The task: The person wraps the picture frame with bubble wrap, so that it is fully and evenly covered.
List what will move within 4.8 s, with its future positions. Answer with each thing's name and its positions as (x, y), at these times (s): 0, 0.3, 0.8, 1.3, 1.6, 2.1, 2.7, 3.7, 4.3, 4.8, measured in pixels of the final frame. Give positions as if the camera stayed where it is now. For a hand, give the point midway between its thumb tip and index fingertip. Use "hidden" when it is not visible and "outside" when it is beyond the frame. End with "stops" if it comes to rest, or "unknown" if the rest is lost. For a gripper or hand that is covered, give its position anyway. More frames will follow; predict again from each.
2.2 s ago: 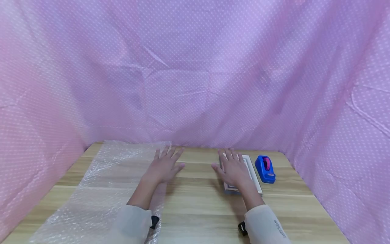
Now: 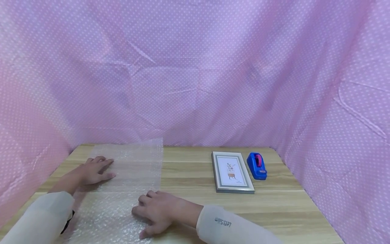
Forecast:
clear bubble wrap sheet: (119, 186) (124, 187) (135, 186) (148, 186) (155, 186) (163, 188) (167, 187) stops
left hand: (109, 169) (114, 169) (126, 168) (140, 168) (145, 169) (154, 169) (160, 171) (149, 178) (144, 176) (137, 175)
right hand: (133, 229) (139, 228) (154, 226) (169, 225) (176, 226) (185, 226) (192, 223) (198, 210) stops

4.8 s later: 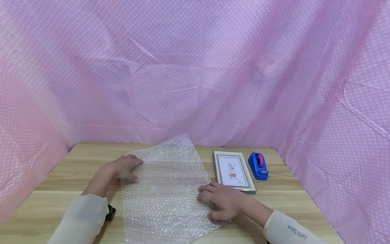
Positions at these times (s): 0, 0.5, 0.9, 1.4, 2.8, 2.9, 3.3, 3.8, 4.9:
right hand: (200, 209) (201, 209) (200, 205) (213, 174) (234, 153) stops

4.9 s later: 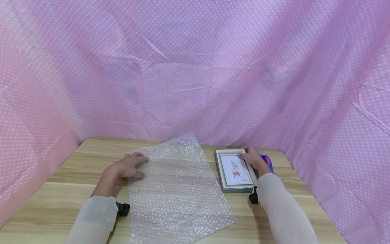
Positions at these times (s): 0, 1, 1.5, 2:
picture frame with deer print: (235, 169) (237, 166) (240, 160) (226, 160)
right hand: (239, 154) (242, 142) (247, 136) (235, 134)

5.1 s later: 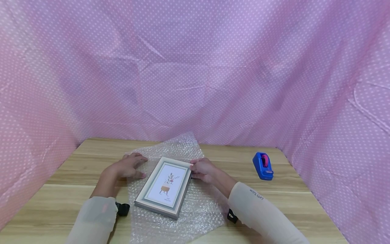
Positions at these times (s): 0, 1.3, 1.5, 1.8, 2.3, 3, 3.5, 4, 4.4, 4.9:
right hand: (187, 168) (183, 161) (183, 161) (183, 161) (183, 163) (185, 165) (184, 167) (184, 170) (195, 173) (212, 197)

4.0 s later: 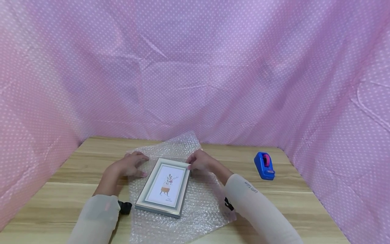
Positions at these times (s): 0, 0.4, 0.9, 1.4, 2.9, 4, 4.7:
clear bubble wrap sheet: (174, 186) (174, 186) (174, 186) (174, 186) (174, 186) (163, 187) (163, 187)
right hand: (185, 169) (197, 173) (214, 196) (217, 203) (217, 181) (173, 170) (163, 177)

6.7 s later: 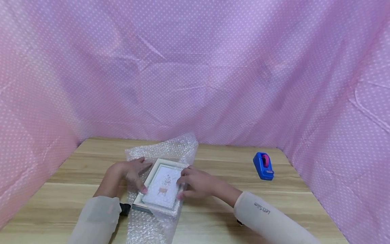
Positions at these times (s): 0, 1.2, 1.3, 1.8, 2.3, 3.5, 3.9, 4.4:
clear bubble wrap sheet: (161, 187) (169, 188) (169, 188) (169, 188) (173, 188) stops
picture frame with deer print: (163, 186) (175, 189) stops
left hand: (146, 179) (125, 165) (124, 167) (133, 168) (156, 162) (170, 168) (171, 166) (174, 172)
right hand: (175, 194) (187, 191) stops

